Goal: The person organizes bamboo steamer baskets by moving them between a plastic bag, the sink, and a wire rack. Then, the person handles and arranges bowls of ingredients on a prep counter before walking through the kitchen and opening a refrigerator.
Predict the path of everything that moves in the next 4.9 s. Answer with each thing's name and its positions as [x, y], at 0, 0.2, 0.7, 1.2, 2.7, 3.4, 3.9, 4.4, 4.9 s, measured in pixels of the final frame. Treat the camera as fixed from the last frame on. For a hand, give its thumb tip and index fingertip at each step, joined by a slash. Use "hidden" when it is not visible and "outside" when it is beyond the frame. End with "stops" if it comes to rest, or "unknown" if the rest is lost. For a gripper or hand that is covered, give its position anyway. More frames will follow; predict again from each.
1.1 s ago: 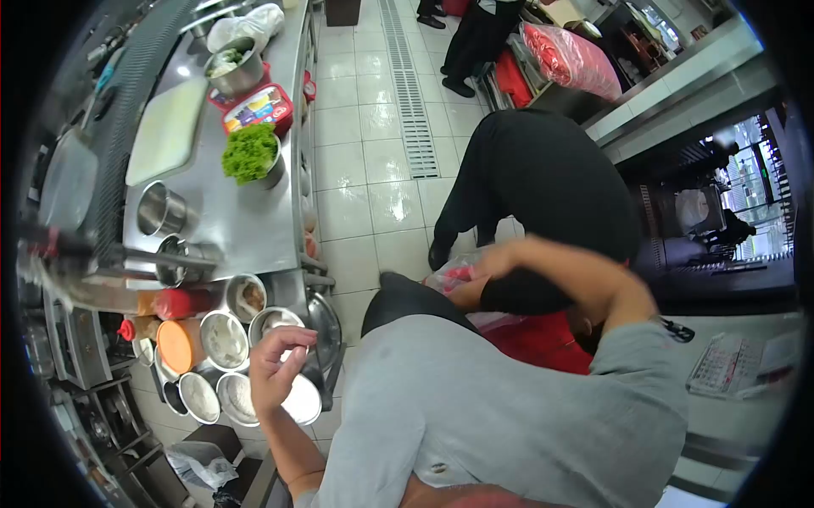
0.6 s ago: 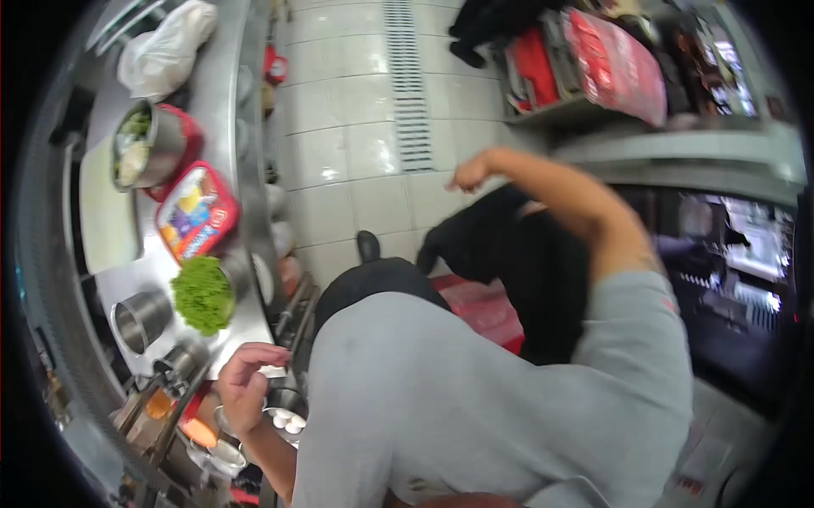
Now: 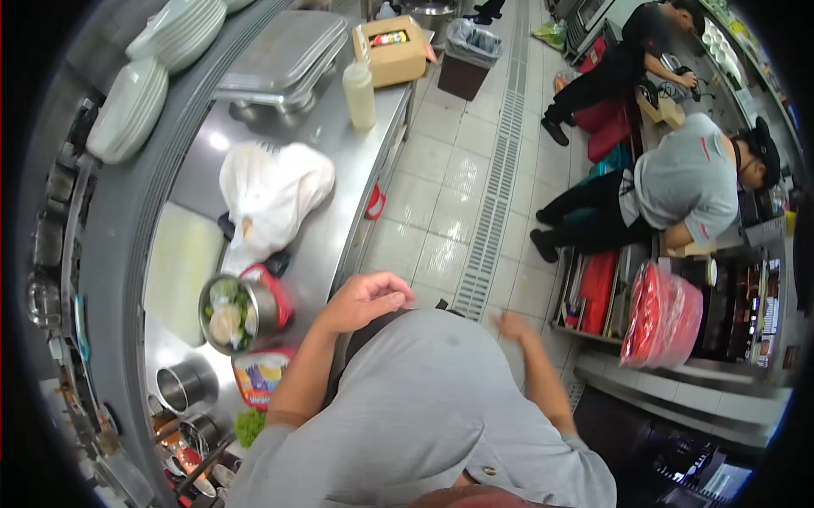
left hand: [400, 297]/[408, 294] [463, 174]/[466, 177] [496, 67]/[492, 73] [480, 48]/[476, 54] [461, 71]/[458, 82] [541, 20]/[537, 20] [542, 8]/[537, 8] outside outside
right hand: [493, 316]/[503, 312] [508, 336]/[510, 346] [548, 142]/[550, 145] [529, 75]/[529, 78] [481, 43]/[476, 46] [568, 68]/[568, 73] [564, 35]/[566, 38] [577, 30]/[579, 36] outside/[583, 2]

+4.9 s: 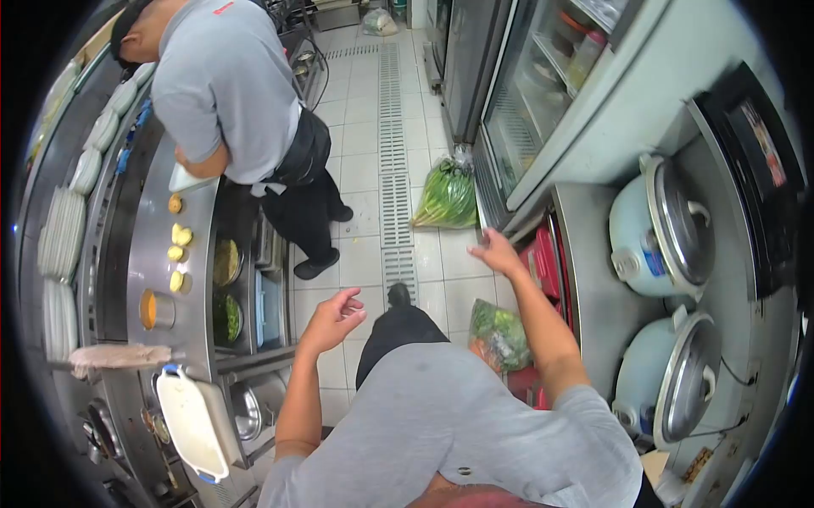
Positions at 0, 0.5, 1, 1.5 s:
gray refrigerator door: [467, 63] [467, 63] outside outside
left hand: [364, 314]/[358, 290] [402, 101]/[404, 93] [429, 35]/[426, 31] outside
right hand: [468, 250]/[484, 230] [470, 35]/[488, 26] [485, 6]/[495, 4] outside

